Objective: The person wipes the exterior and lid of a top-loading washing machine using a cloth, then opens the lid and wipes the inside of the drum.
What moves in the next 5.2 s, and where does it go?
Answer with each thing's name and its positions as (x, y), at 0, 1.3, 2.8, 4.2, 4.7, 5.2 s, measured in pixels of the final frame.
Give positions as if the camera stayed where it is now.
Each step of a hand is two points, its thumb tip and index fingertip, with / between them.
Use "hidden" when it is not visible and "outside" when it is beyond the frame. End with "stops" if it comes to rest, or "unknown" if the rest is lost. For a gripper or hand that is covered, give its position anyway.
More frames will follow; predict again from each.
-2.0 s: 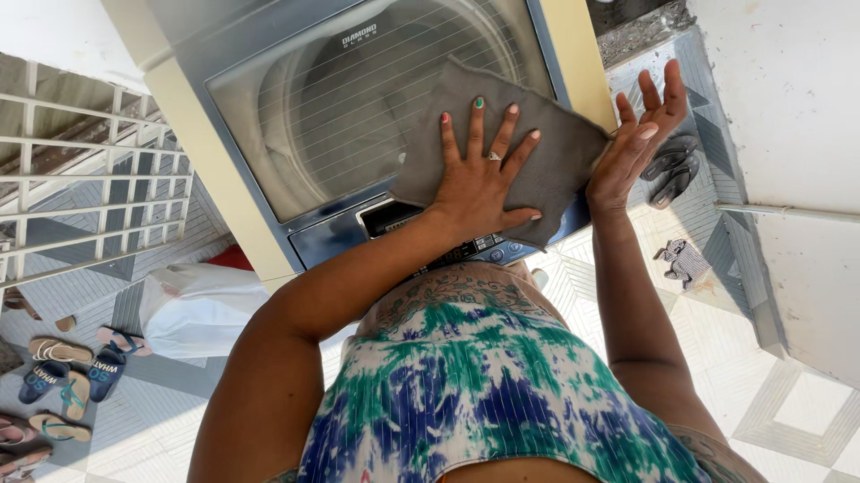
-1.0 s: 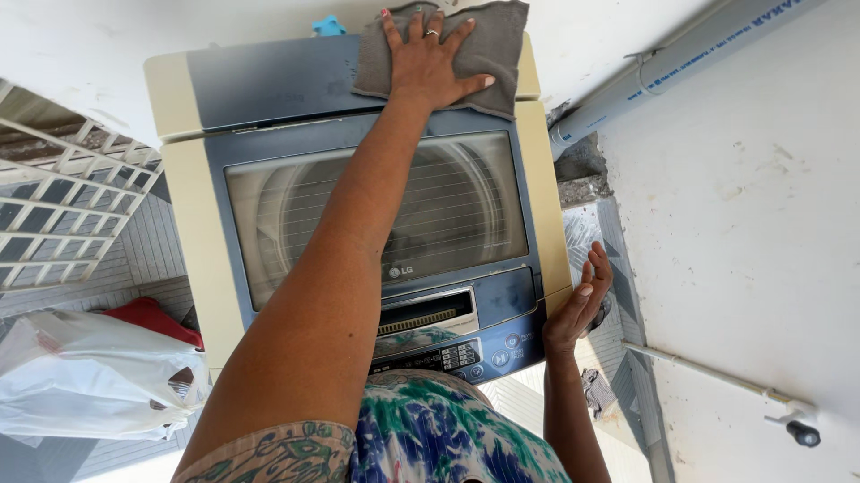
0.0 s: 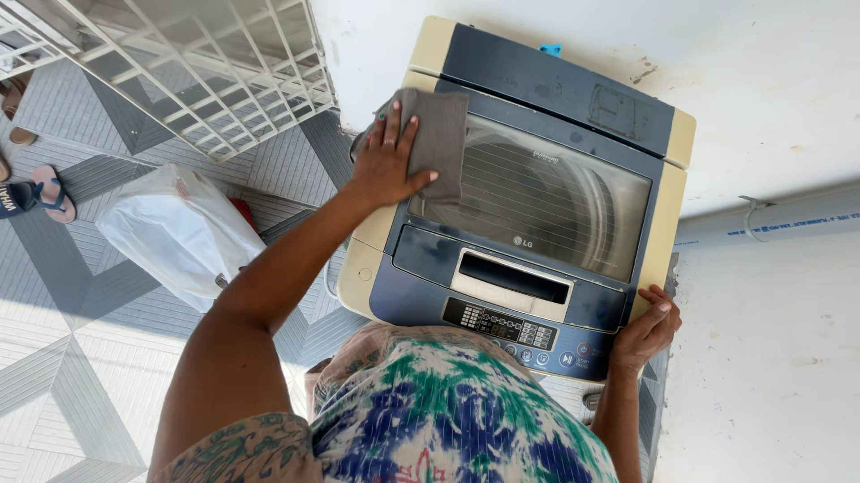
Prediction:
grey cleaning cloth: (417, 142) (455, 133) (442, 243) (543, 287) (400, 205) (450, 81)
left hand: (436, 174)/(414, 117) (480, 221)/(479, 205) (406, 254)/(398, 220) (411, 247)/(396, 220) (397, 247)/(377, 207) (397, 252)/(380, 216)
right hand: (667, 305)/(640, 293) (642, 298)/(624, 296) (434, 252)/(436, 222) (504, 287)/(520, 252) (352, 251)/(340, 212) (404, 80)/(412, 49)

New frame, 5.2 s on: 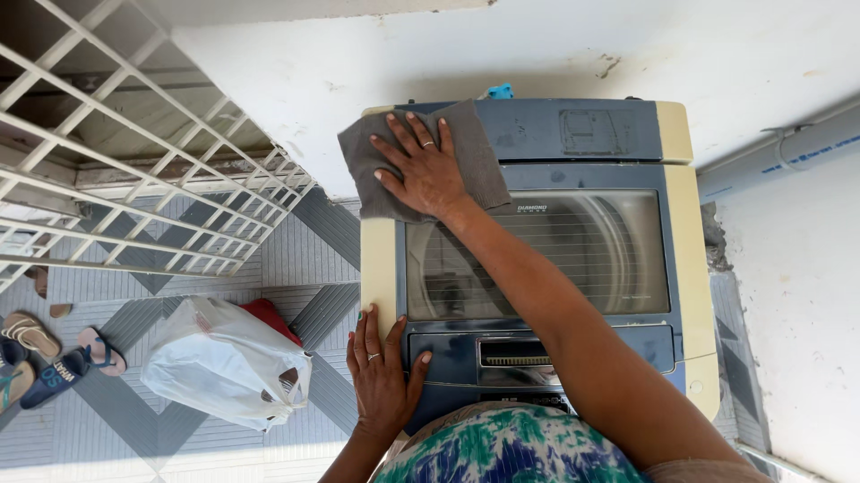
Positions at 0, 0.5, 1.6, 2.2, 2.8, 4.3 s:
grey cleaning cloth: (423, 158) (655, 162) (400, 187) (653, 222) (605, 232) (648, 338)
right hand: (379, 175)/(377, 141) (634, 143)/(658, 117) (356, 204)/(358, 168) (616, 210)/(635, 178) (559, 219)/(586, 193) (613, 333)/(634, 300)

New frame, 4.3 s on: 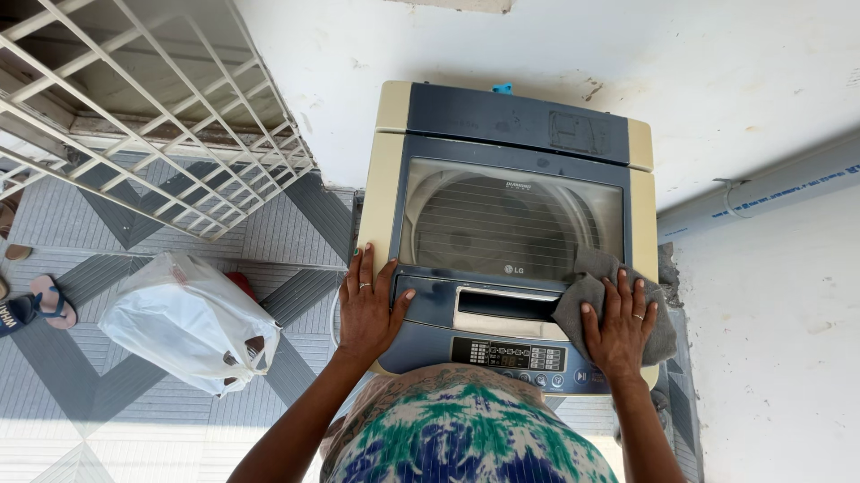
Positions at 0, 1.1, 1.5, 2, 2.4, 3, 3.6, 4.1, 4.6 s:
grey cleaning cloth: (613, 311) (390, 221) (394, 235) (390, 247) (411, 148) (613, 166) (553, 141) (408, 152) (398, 300)
left hand: (410, 292)/(390, 261) (418, 237)/(400, 203) (428, 252)/(411, 217) (436, 258)/(410, 217) (462, 155)/(428, 116) (674, 217)/(666, 186) (604, 172)/(602, 132) (455, 165)/(439, 123) (431, 348)/(413, 286)
right hand: (583, 305)/(604, 279) (594, 311)/(606, 292) (600, 313)/(612, 295) (599, 319)/(612, 302) (597, 326)/(610, 309) (605, 325)/(618, 306) (612, 328)/(622, 313) (616, 325)/(625, 310) (635, 331)/(659, 313)

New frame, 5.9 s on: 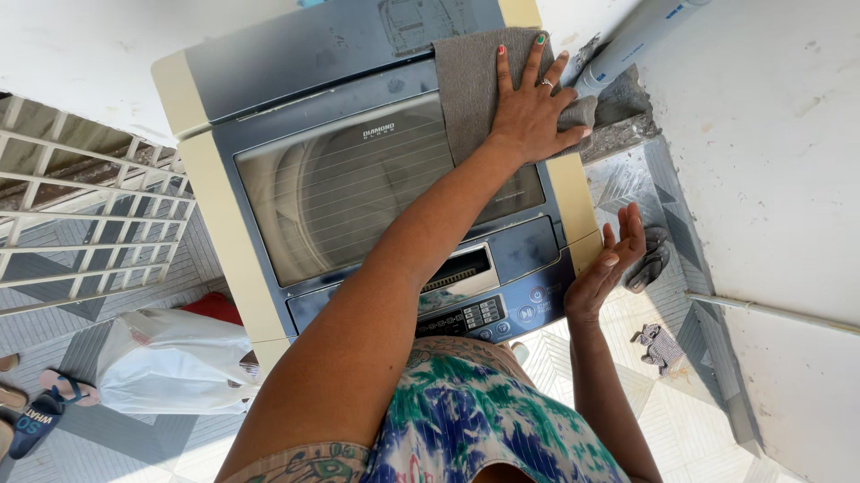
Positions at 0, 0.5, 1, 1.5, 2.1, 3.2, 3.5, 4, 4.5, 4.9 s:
grey cleaning cloth: (507, 97) (286, 47) (244, 168) (385, 261) (414, 262) (530, 254) (434, 278) (274, 238) (309, 94) (508, 100)
left hand: (585, 134)/(570, 96) (350, 19)/outside (287, 175)/(244, 139) (458, 297)/(438, 235) outside outside outside (297, 330)/(252, 310) (322, 313)/(287, 291) (315, 307)/(280, 285)
right hand: (613, 255)/(636, 213) (603, 227)/(609, 196) (574, 221)/(589, 198) (561, 224)/(585, 205) (357, 270)/(349, 231) (466, 244)/(479, 207) (364, 331)/(351, 281) (271, 342)/(232, 325) (225, 112)/(211, 70) (429, 50)/(440, 8)

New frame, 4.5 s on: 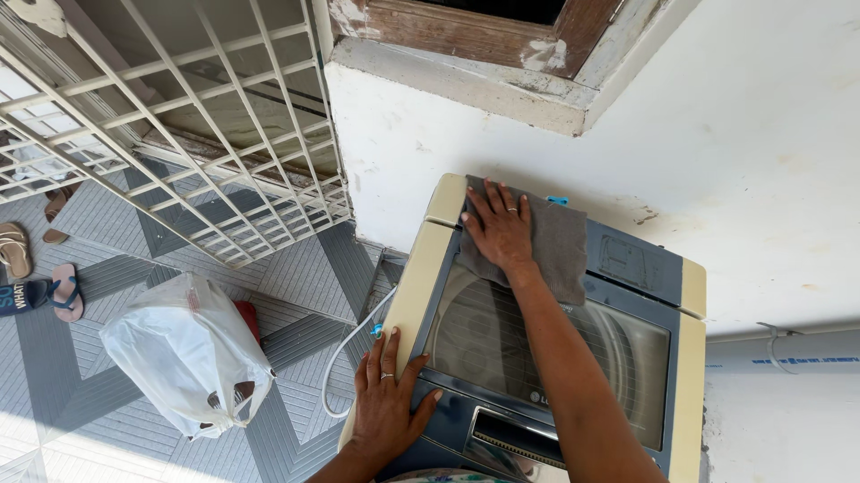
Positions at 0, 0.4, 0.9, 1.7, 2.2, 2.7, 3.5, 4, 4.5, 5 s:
grey cleaning cloth: (524, 241) (654, 334) (643, 453) (469, 354) (550, 311) (642, 444) (480, 366) (469, 250) (618, 270) (680, 349)
left hand: (437, 394)/(421, 356) (435, 385)/(420, 348) (440, 382)/(425, 344) (428, 381)/(416, 340) (439, 375)/(425, 341) (449, 382)/(431, 348) (437, 377)/(419, 337) (442, 380)/(425, 342) (440, 378)/(424, 342) (445, 374)/(431, 338)
right hand: (467, 217)/(474, 191) (616, 268)/(634, 249) (613, 403)/(630, 377) (386, 393)/(377, 343) (490, 283)/(496, 254) (612, 396)/(630, 371) (401, 406)/(392, 359) (408, 240)/(407, 221) (579, 219)/(592, 203) (668, 323)/(696, 313)

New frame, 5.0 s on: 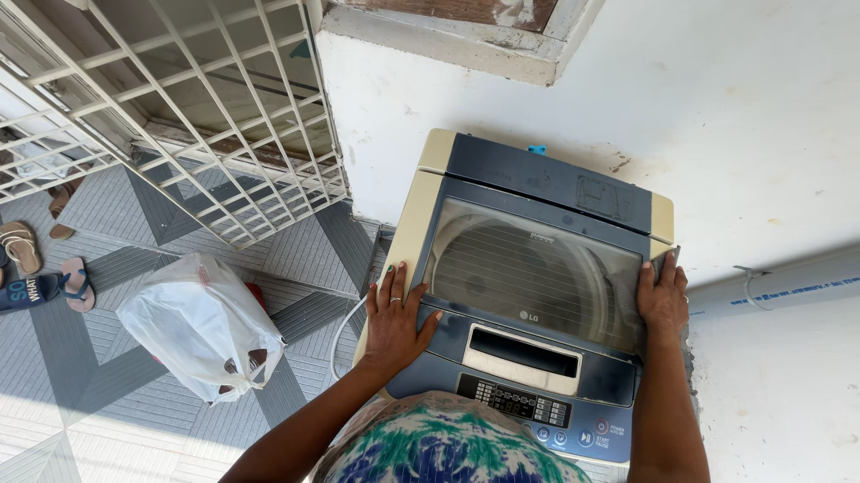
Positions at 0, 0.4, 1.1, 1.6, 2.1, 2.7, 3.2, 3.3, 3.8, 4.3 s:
grey cleaning cloth: (658, 288) (652, 261) (469, 212) (603, 237) (603, 295) (436, 324) (440, 213) (431, 224) (410, 345) (416, 228)
left hand: (437, 315)/(422, 284) (439, 316)/(424, 283) (444, 320)/(427, 289) (439, 316)/(423, 286) (439, 300)/(421, 272) (455, 321)/(444, 281) (438, 204)/(432, 190) (438, 226)/(433, 204) (418, 371)/(423, 331) (449, 228)/(422, 191)
right hand: (647, 264)/(673, 254) (631, 256)/(661, 245) (407, 216)/(412, 181) (557, 193)/(571, 173) (558, 251)/(584, 231) (568, 346)/(576, 326) (623, 371)/(651, 358) (620, 376)/(649, 363) (618, 372)/(646, 359) (612, 367)/(640, 355)

